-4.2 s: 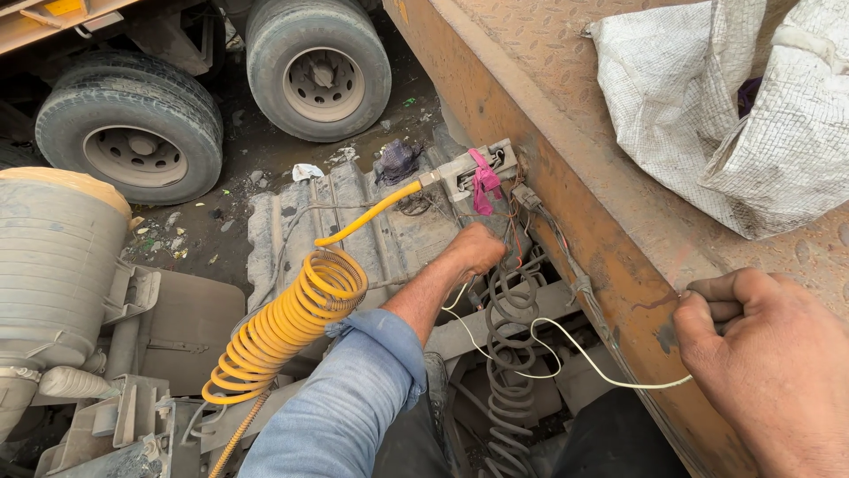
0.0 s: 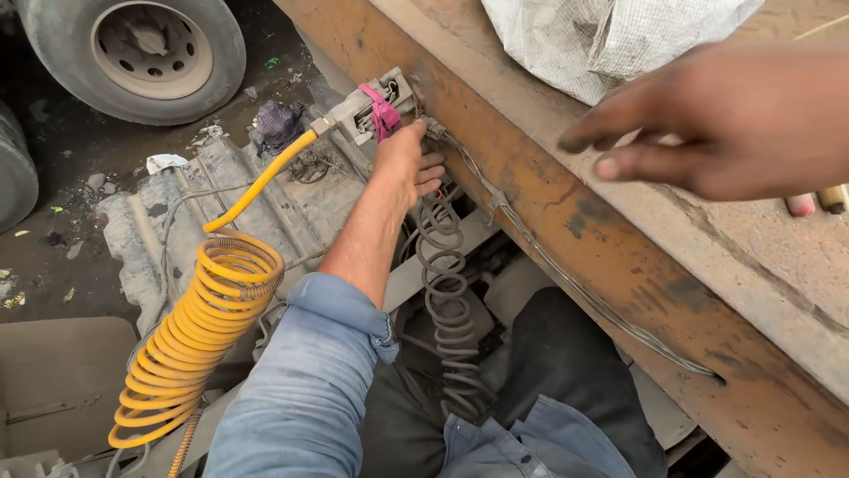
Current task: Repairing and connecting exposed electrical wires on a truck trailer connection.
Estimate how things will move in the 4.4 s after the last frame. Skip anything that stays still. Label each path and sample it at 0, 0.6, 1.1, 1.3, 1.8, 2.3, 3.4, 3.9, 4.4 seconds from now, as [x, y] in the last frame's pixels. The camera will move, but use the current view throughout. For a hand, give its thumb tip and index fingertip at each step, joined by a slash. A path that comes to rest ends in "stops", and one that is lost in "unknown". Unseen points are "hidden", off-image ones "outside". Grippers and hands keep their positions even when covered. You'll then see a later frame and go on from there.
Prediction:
taped multicolour wire harness with grey connector: [470, 162] [465, 155] [455, 159] [452, 161] [444, 167] [448, 170] [452, 169] [455, 184] [449, 185]
left hand: [420, 123]/[424, 137] [422, 169]/[419, 180] [415, 177]/[419, 173] [411, 174]/[417, 168] [414, 160]/[416, 172] [428, 137]/[432, 146] [429, 132]/[433, 148] [429, 131]/[432, 153] [444, 167]/[441, 175]
right hand: [585, 163]/[551, 129] [444, 206]/[460, 157] [430, 165]/[453, 139] [442, 160]/[450, 144] [441, 172]/[450, 160] [446, 168]/[447, 157] [454, 172]/[457, 148] [452, 196]/[463, 188] [454, 186]/[456, 187]

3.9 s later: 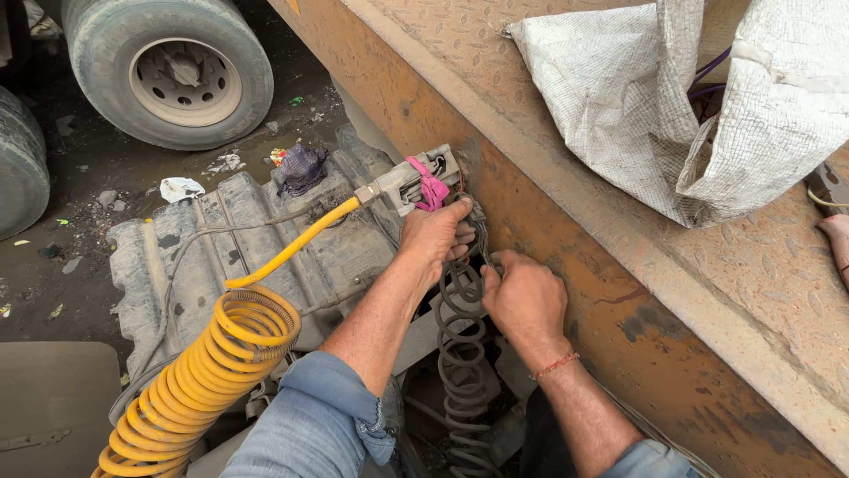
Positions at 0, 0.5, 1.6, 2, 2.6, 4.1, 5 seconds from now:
taped multicolour wire harness with grey connector: [484, 250] [478, 251] [476, 251] [478, 253] [476, 261] [495, 298] [497, 299]
left hand: [466, 201]/[467, 220] [479, 237]/[474, 244] [469, 237]/[472, 244] [473, 249]/[461, 248] [467, 244]/[472, 251] [500, 312]/[496, 304] [498, 280]/[499, 286]
right hand: [487, 271]/[498, 262] [490, 261]/[490, 260] [476, 265]/[489, 254] [490, 257]/[480, 256] [493, 275]/[488, 260] [518, 314]/[508, 321] [522, 303]/[518, 304]

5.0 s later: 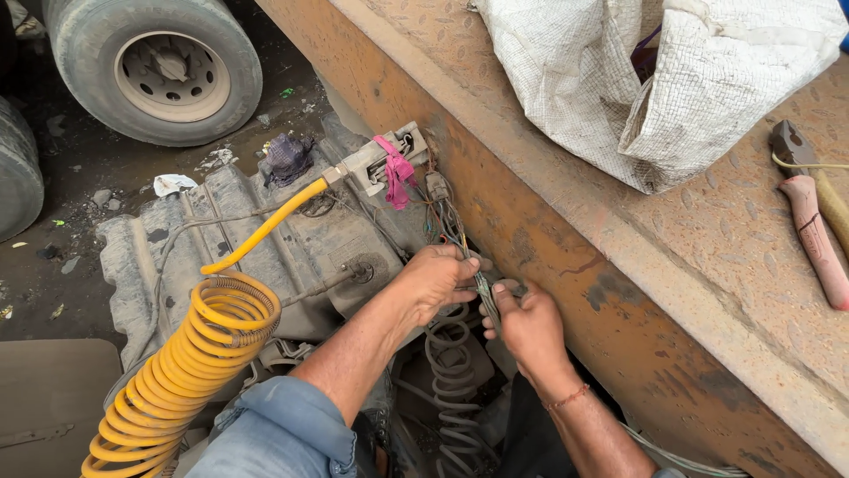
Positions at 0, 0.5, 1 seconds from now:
left hand: [476, 261]/[477, 267] [471, 291]/[475, 291] [479, 267]/[473, 276]
right hand: [500, 283]/[498, 285] [483, 297]/[492, 256] [494, 283]/[495, 279]

